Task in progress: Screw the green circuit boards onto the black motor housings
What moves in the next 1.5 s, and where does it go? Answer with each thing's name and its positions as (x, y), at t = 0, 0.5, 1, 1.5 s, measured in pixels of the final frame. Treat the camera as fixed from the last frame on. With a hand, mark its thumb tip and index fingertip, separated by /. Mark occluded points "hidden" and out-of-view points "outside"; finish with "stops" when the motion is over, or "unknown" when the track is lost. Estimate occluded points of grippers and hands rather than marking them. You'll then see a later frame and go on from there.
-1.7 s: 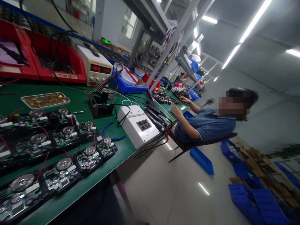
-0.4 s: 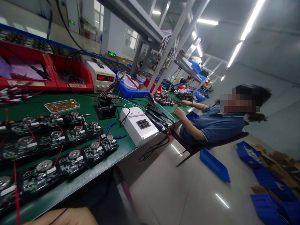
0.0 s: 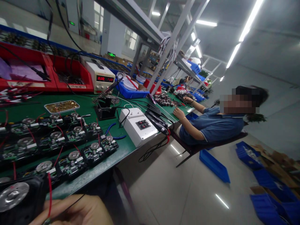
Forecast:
black motor housing: hidden hidden (19, 218) (32, 218)

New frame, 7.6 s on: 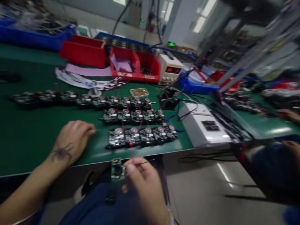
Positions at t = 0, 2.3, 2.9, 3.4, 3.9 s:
green circuit board with wires: (119, 171) (136, 168) (135, 172) (132, 167) (131, 170)
left hand: (100, 128)/(98, 128) (120, 160)/(124, 161) (129, 167)/(134, 164) (93, 133)/(92, 137) (119, 168)/(122, 167)
right hand: (127, 163)/(126, 166) (143, 151)/(136, 160) (141, 152)/(135, 161) (139, 151)/(134, 160) (138, 152)/(133, 160)

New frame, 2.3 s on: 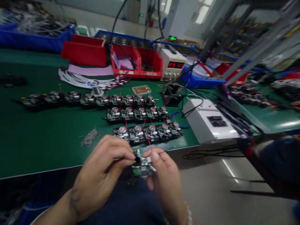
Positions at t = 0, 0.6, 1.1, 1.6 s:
left hand: (127, 158)/(130, 159) (135, 164)/(140, 161) (98, 132)/(97, 135) (126, 166)/(129, 165)

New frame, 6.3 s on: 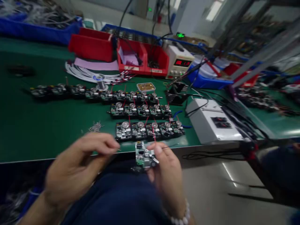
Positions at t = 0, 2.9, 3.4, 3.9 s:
green circuit board with wires: (145, 157) hidden hidden (136, 155)
black motor housing: (22, 71) hidden hidden (78, 111)

